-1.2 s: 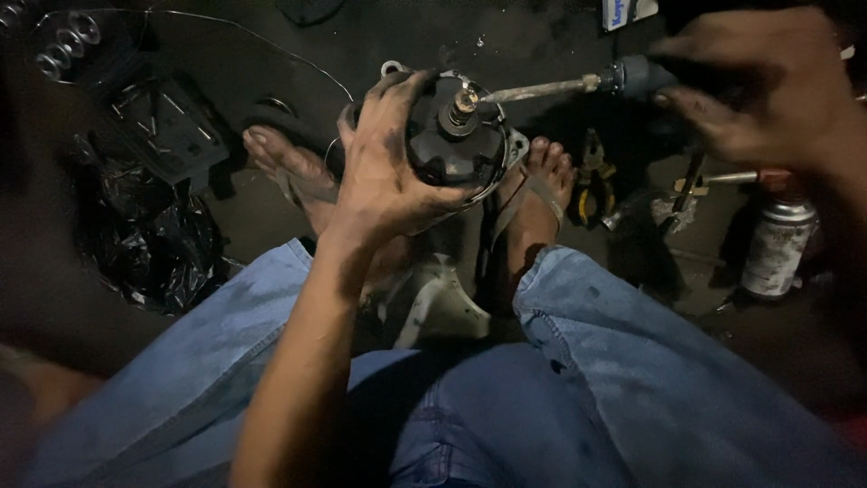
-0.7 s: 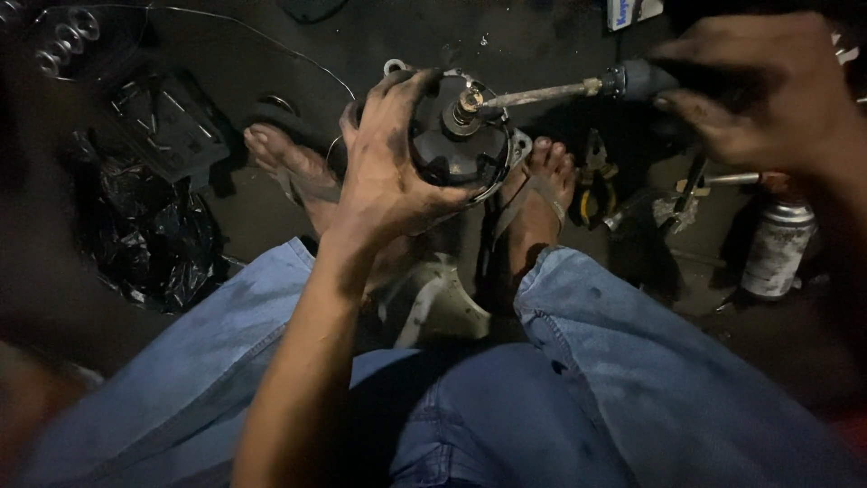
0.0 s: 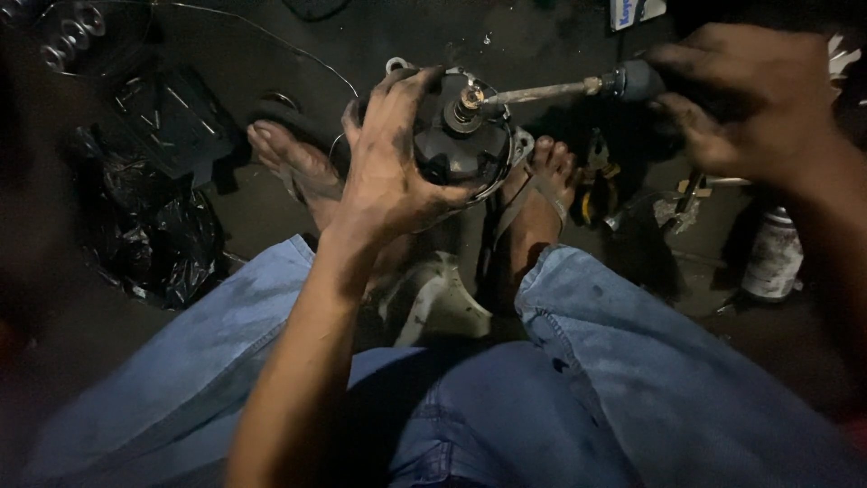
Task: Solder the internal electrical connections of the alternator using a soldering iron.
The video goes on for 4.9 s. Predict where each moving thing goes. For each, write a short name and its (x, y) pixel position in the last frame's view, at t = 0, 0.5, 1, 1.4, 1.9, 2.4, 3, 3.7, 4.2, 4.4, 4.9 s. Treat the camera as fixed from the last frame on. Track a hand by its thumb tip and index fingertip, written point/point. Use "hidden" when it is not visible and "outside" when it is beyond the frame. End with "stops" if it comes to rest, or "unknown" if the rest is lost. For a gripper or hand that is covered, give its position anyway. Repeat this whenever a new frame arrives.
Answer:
soldering iron: (629, 81) (637, 97) (644, 115) (636, 128) (641, 140) (638, 117) (637, 113) (635, 113) (624, 129) (616, 151) (689, 105)
right hand: (661, 96)/(662, 59) (665, 118)/(666, 76) (673, 136)/(674, 100) (651, 148)/(657, 119) (666, 161)/(670, 158) (670, 142)/(666, 98) (666, 137)/(667, 97) (665, 135)/(666, 96) (642, 158)/(650, 130) (637, 179)/(641, 151) (715, 131)/(742, 90)

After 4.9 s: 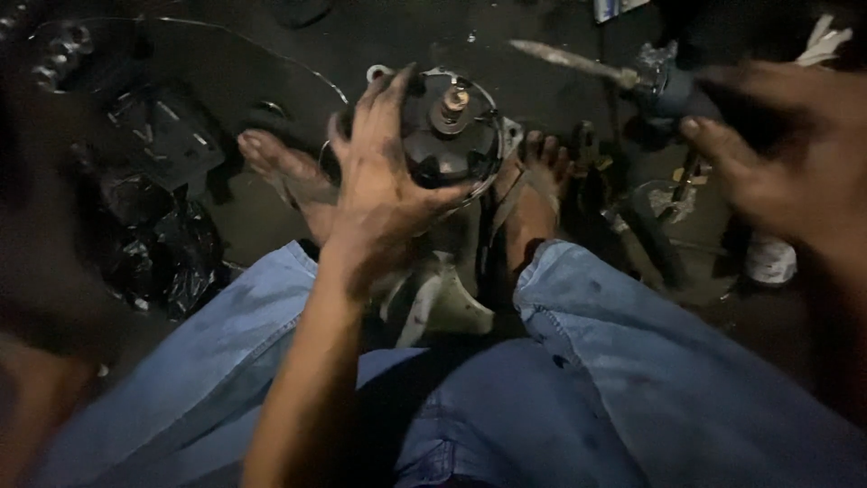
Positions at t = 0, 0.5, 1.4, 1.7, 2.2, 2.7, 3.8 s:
soldering iron: (667, 92) (763, 39) (615, 117) (608, 120) (605, 117) (603, 118) (604, 109)
thin silver solder wire: (282, 57) (282, 57) (282, 57) (282, 57) (275, 89) (254, 77) (251, 75)
left hand: (476, 187)/(412, 71) (579, 256)/(578, 214) (334, 167)/(319, 128) (345, 183)/(320, 143) (359, 162)/(362, 148) (397, 147)/(406, 138) (413, 141)/(414, 135)
right hand: (694, 117)/(718, 74) (775, 84)/(855, 36) (638, 156)/(636, 95) (629, 152)/(633, 101) (633, 143)/(629, 91) (630, 146)/(627, 93) (631, 132)/(621, 79)

